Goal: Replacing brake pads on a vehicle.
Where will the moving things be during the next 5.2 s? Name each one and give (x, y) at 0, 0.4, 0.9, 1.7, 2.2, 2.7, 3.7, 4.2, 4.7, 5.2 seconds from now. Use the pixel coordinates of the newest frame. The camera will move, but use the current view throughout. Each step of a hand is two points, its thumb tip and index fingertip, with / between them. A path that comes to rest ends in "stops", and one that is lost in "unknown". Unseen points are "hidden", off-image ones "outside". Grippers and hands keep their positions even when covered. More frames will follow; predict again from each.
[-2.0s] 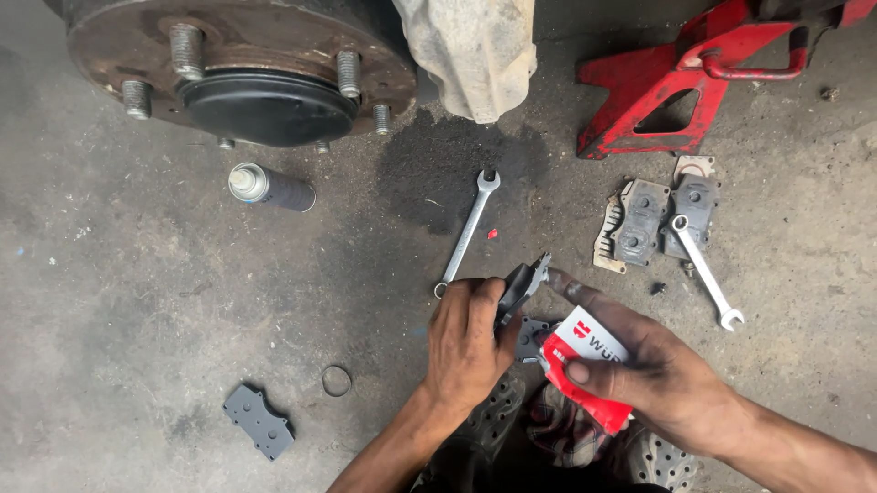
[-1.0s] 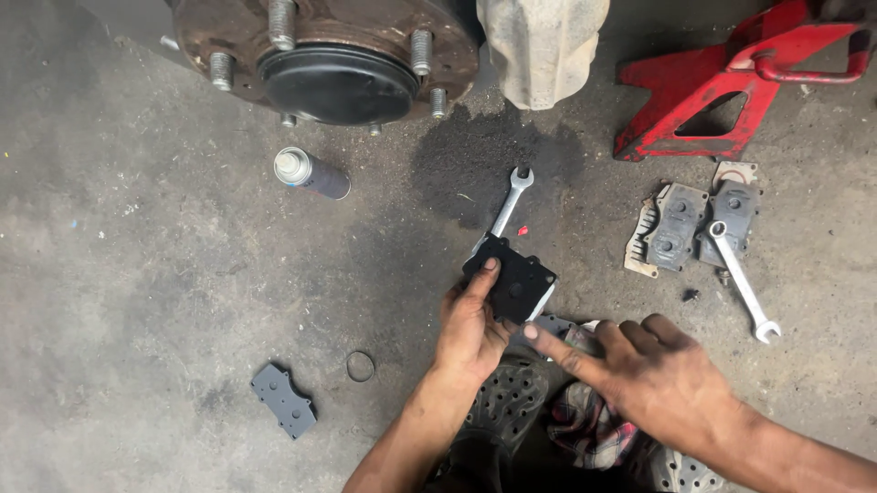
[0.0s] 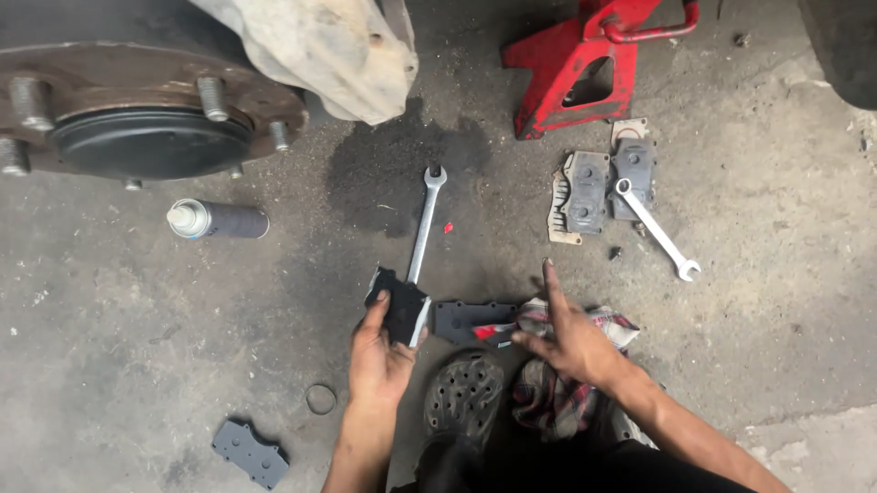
new dark brake pad: (399, 307) (387, 316) (437, 283) (451, 289) (445, 294) (457, 268) (513, 320) (503, 298) (520, 327) (500, 300)
red and white grease packet: (496, 333) (457, 308) stops
plaid rag: (565, 381) (572, 378) (564, 369) (582, 326) stops
slotted metal shim: (559, 210) (559, 210) (559, 210) (559, 210) (610, 171) (602, 220) (553, 300) (538, 306) (578, 300) (532, 318)
left hand: (382, 301)/(396, 295) (369, 306)/(380, 299) (417, 280)/(408, 261) (436, 282)/(430, 265) (428, 286)/(421, 268) (440, 272)/(427, 247) (507, 311)/(506, 294) (520, 316)/(510, 288) (499, 298)/(509, 292) (513, 317)/(509, 290)
right hand: (519, 347)/(547, 267) (585, 375)/(573, 357) (579, 363)/(574, 342) (567, 242)/(574, 217) (621, 187)/(640, 180) (606, 278)/(616, 273) (569, 273)/(570, 261) (582, 297)/(590, 278) (597, 346)/(615, 346) (577, 332)/(579, 316)

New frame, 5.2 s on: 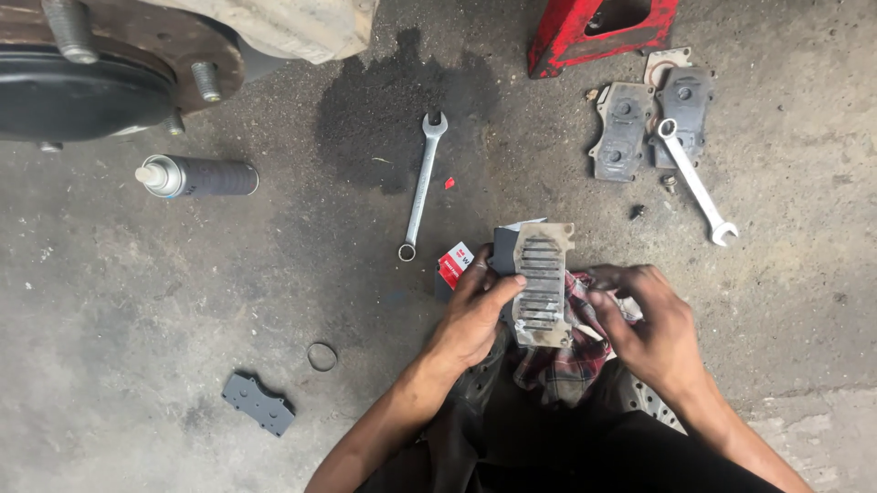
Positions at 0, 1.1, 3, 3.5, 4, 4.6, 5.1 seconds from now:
new dark brake pad: (510, 260) (513, 287) (533, 380) (528, 358) (527, 348) (489, 306) (487, 289)
slotted metal shim: (543, 285) (517, 286) (538, 379) (531, 358) (530, 348) (492, 306) (490, 287)
metal shim with two ring marks: (666, 63) (666, 63) (660, 92) (676, 145) (787, 113) (568, 364) (642, 289)
left hand: (523, 281)/(521, 249) (502, 285)/(500, 249) (527, 387)/(543, 334) (518, 352)/(515, 306) (516, 343)/(513, 305) (476, 305)/(479, 269) (471, 290)/(472, 261)
right hand: (594, 300)/(598, 282) (684, 148)/(716, 126) (684, 99)/(699, 90) (675, 152)/(679, 142) (826, 103)/(830, 94) (582, 365)/(579, 324) (669, 282)/(664, 281)

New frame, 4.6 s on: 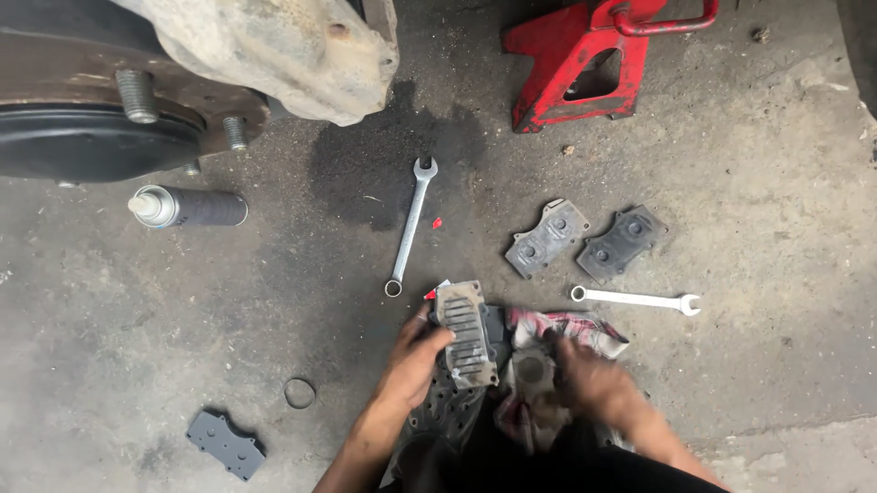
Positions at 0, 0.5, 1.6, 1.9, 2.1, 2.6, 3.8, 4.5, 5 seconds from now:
new dark brake pad: (463, 334) (461, 318) (497, 321) (510, 296) (524, 187) outside outside outside outside
slotted metal shim: (466, 334) (463, 316) hidden hidden hidden hidden hidden hidden hidden
metal shim with two ring marks: (536, 386) (608, 311) (495, 325) (503, 316) (516, 218) outside outside outside outside
left hand: (450, 333)/(453, 299) (447, 319)/(447, 292) (484, 326)/(483, 297) (484, 320)/(491, 278) (434, 289)/(422, 206) outside outside outside outside
right hand: (550, 390)/(546, 351) (622, 311)/(618, 309) (509, 311)/(532, 255) (521, 320)/(522, 278) (543, 228)/(543, 177) outside outside outside outside

